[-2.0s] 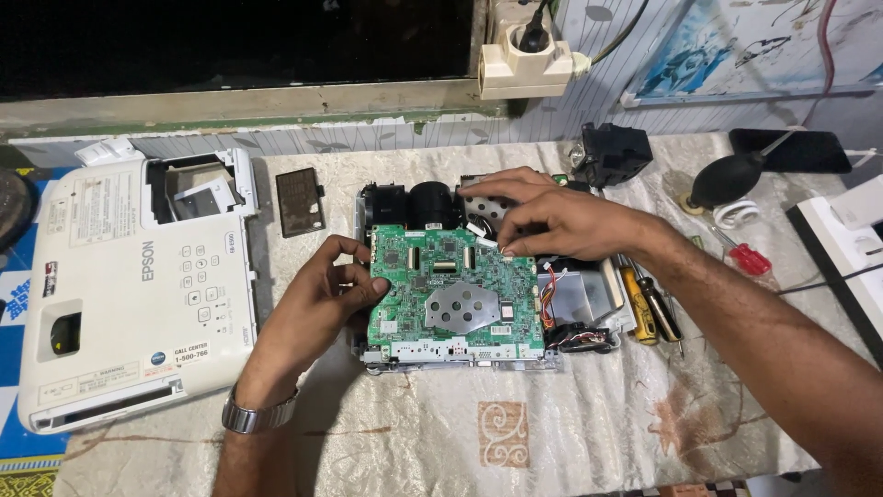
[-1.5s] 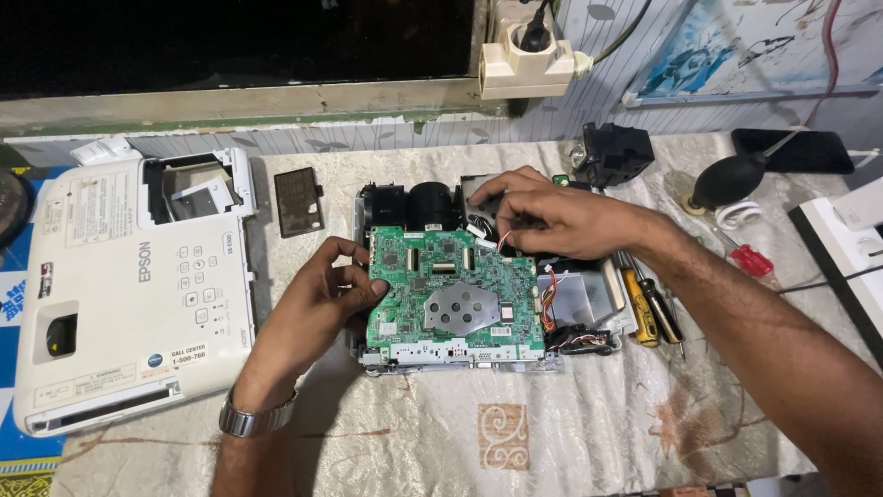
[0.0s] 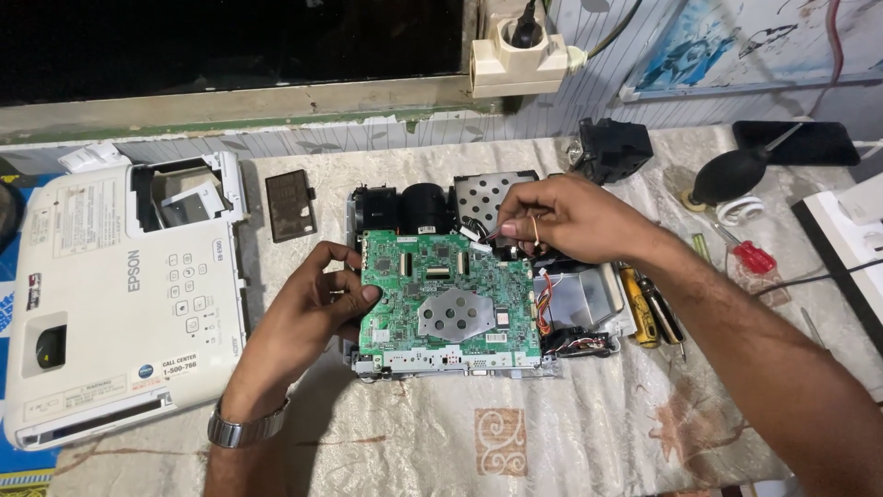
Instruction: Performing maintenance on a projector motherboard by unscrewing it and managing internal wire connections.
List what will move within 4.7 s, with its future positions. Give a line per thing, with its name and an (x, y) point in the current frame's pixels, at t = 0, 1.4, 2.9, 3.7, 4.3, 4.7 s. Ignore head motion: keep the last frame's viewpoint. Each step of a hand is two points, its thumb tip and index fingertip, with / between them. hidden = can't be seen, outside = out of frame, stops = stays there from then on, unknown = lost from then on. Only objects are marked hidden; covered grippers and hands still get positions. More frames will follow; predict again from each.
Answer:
left hand: (376, 292)/(361, 269) (381, 290)/(365, 268) (371, 274)/(349, 264) (484, 253)/(495, 246) (491, 251)/(500, 257) (497, 240)/(503, 245)
right hand: (507, 229)/(507, 233) (521, 254)/(520, 254) (502, 262)/(497, 253) (539, 247)/(535, 237) (548, 270)/(538, 265) (547, 270)/(528, 258)

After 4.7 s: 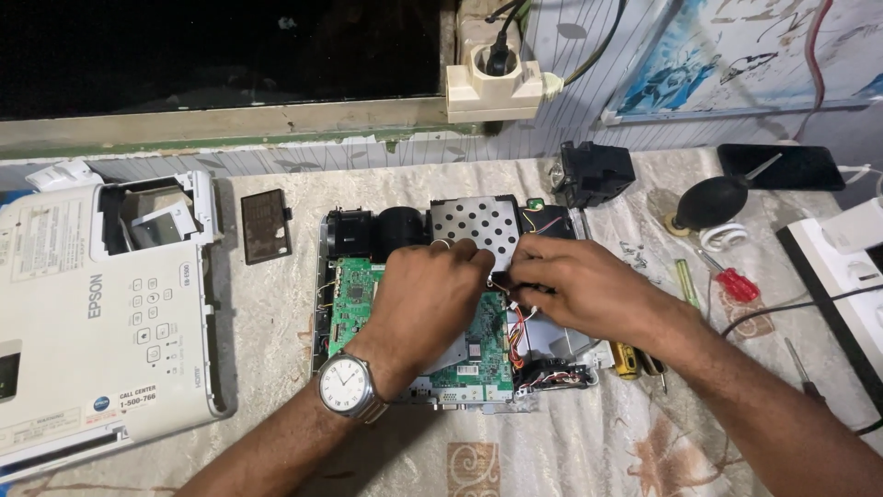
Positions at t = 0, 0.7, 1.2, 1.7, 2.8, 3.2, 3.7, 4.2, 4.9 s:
left hand: (471, 270)/(478, 274) (474, 268)/(484, 273) (473, 272)/(478, 266) (468, 280)/(474, 272) (483, 256)/(485, 265) (486, 252)/(488, 259) (484, 264)/(496, 270) (474, 268)/(470, 242) (305, 314)/(307, 276)
right hand: (525, 299)/(505, 286) (533, 304)/(512, 293) (529, 308)/(525, 301) (513, 302)/(520, 301) (516, 278)/(526, 266) (513, 289)/(524, 275) (510, 291)/(521, 271) (525, 274)/(524, 261) (391, 279)/(394, 256)

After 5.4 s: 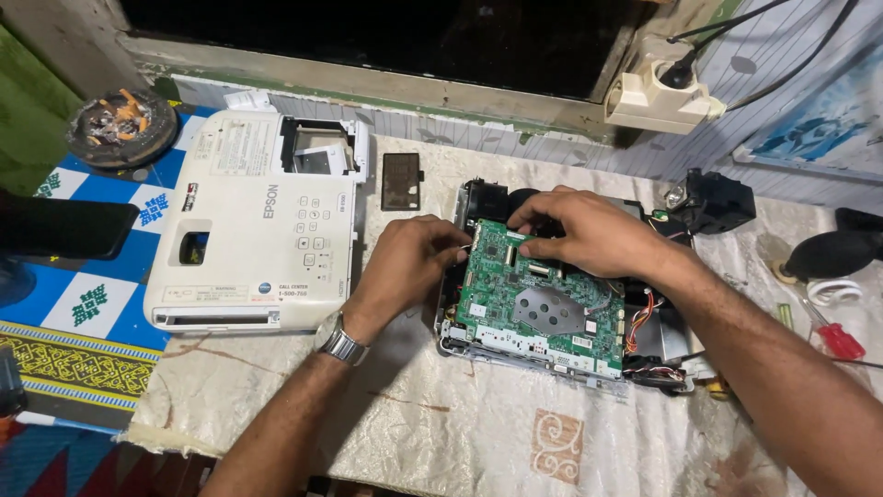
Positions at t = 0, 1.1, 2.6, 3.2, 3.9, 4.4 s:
orange and yellow wire bundle: (462, 248) (465, 244) (497, 204) (477, 216) stops
left hand: (465, 257)/(471, 247) (468, 254)/(466, 250) (496, 189)/(498, 195) (482, 247)/(460, 210) (485, 256)/(464, 209) (485, 268)/(458, 206)
right hand: (526, 253)/(521, 233) (526, 254)/(518, 233) (524, 252)/(518, 239) (526, 233)/(515, 222) (517, 243)/(502, 218) (558, 230)/(551, 205)

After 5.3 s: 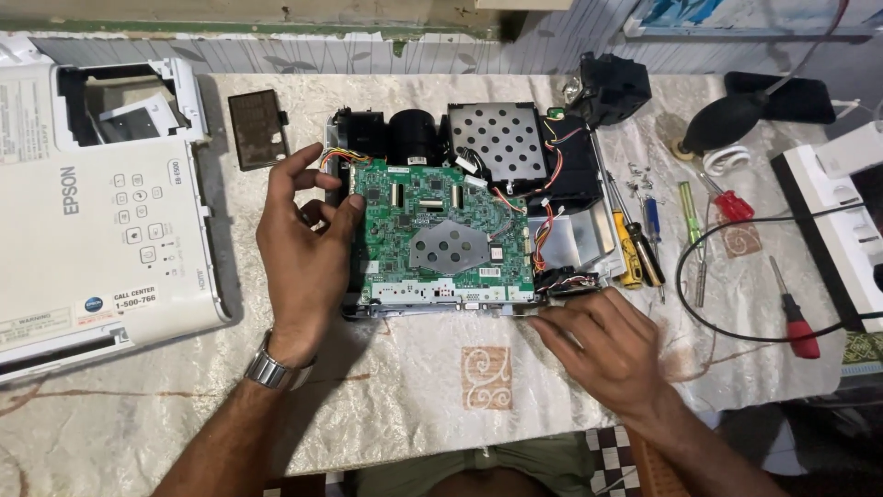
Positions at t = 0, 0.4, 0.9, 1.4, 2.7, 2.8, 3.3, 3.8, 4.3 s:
left hand: (357, 200)/(320, 149) (352, 200)/(324, 154) (344, 199)/(323, 153) (342, 197)/(324, 151) (347, 191)/(322, 153) (347, 190)/(321, 152) (333, 204)/(320, 157) stops
right hand: (536, 318)/(548, 317) (540, 307)/(549, 307) (535, 307)/(547, 310) (546, 309)/(554, 307) (555, 315)/(556, 306) (571, 322)/(568, 303) (409, 132)/(403, 127) (358, 127)/(377, 146) (345, 121)/(370, 144)

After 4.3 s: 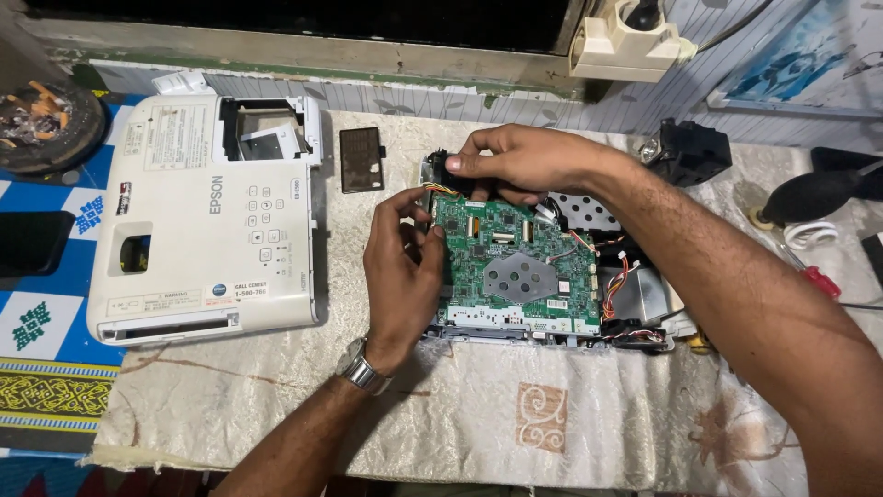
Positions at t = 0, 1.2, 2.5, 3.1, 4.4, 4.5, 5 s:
right hand: (451, 160)/(465, 181) (455, 160)/(459, 182) (485, 184)/(505, 197) (482, 179)/(499, 196) (474, 171)/(497, 192) (468, 179)/(489, 196) (479, 196)/(485, 206)

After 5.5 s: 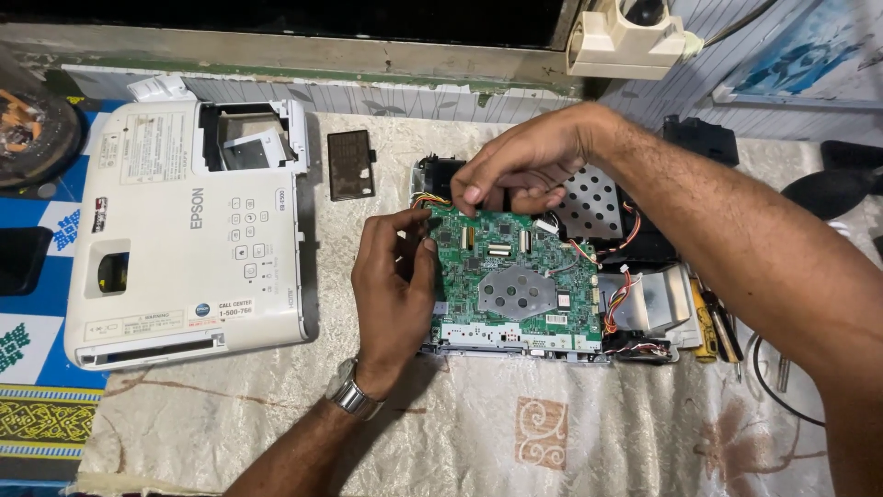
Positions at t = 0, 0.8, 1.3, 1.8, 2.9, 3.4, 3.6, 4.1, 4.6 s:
right hand: (472, 200)/(472, 217) (475, 194)/(455, 209) (474, 200)/(492, 215) (472, 197)/(498, 208) (493, 207)/(507, 198) (530, 205)/(527, 201) (524, 212)/(523, 213) (482, 203)/(478, 203) (459, 201)/(463, 202)

